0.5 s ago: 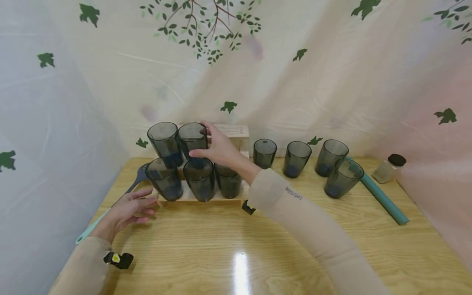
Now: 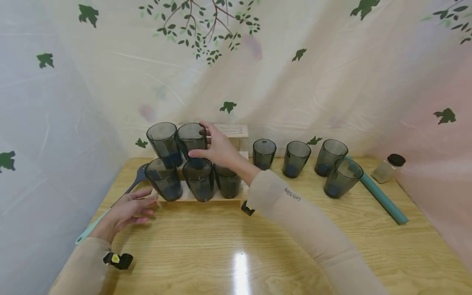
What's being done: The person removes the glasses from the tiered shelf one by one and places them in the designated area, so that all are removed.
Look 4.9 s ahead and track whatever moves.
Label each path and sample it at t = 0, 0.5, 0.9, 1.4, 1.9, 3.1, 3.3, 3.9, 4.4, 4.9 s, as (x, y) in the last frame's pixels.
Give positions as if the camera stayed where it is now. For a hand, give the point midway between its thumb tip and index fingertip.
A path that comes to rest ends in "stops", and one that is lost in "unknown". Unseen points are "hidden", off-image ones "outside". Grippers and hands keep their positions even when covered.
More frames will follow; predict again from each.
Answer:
smoky gray drinking glass: (193, 143) (193, 143) (203, 139) (243, 133) (291, 149) (302, 179) (301, 180) (300, 180) (303, 177) (303, 177)
right hand: (195, 136) (194, 136) (205, 132) (245, 124) (293, 141) (306, 172) (307, 173) (307, 174) (308, 171) (284, 145)

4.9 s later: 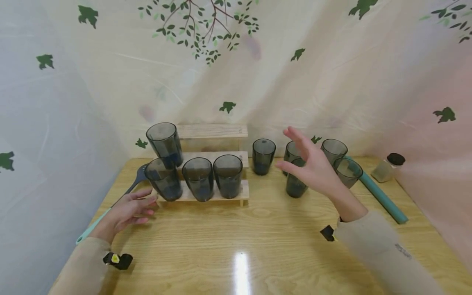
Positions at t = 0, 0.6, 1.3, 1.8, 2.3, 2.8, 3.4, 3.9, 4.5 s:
smoky gray drinking glass: (165, 144) (165, 144) (165, 144) (165, 144) (165, 144) (170, 137) (229, 129) (266, 150) (264, 176)
right hand: (283, 144) (211, 120) (172, 125) (165, 135) (164, 136) (171, 127) (233, 121) (269, 145) (267, 170)

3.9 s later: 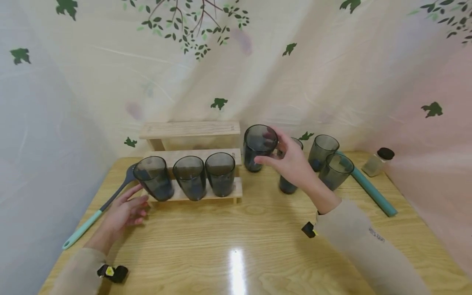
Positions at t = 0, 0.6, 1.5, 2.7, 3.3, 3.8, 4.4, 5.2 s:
smoky gray drinking glass: (258, 147) (257, 173) stops
smoky gray drinking glass: (221, 174) (221, 174) (221, 174) (221, 174) (221, 174) (221, 175) (221, 176) (245, 172)
right hand: (261, 142) (260, 167) (259, 168) (245, 161) (223, 164) (220, 167) (220, 168) (244, 163)

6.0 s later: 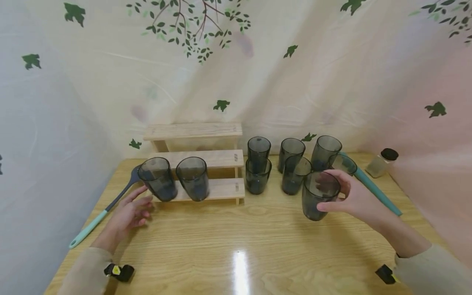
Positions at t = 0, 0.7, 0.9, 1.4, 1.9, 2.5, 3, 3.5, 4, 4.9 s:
smoky gray drinking glass: (319, 195) (348, 199) (349, 197) stops
right hand: (321, 187) (350, 191) (351, 191) (356, 190) (355, 191) (368, 180) (300, 162) (214, 162) (190, 167) (189, 173)

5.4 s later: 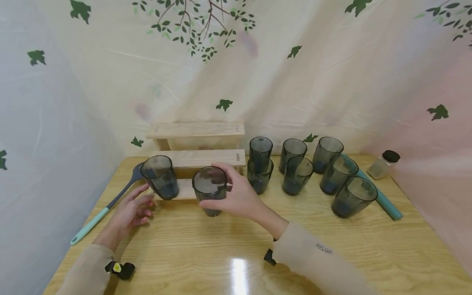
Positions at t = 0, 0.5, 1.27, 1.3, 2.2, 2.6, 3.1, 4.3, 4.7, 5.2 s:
smoky gray drinking glass: (210, 190) (268, 197) (302, 200) stops
right hand: (207, 183) (266, 191) (302, 193) (302, 193) (302, 194) (302, 191) (277, 170) (165, 165) (164, 169) (159, 170)

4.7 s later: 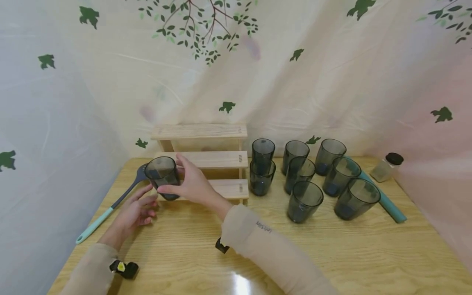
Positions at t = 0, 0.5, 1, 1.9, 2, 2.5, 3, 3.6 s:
smoky gray drinking glass: (164, 178) (164, 178) (164, 178) (210, 184) (219, 185) (254, 198) (261, 206) (262, 203)
right hand: (168, 170) (162, 171) (163, 172) (212, 178) (221, 180) (256, 194) (263, 203) (265, 200)

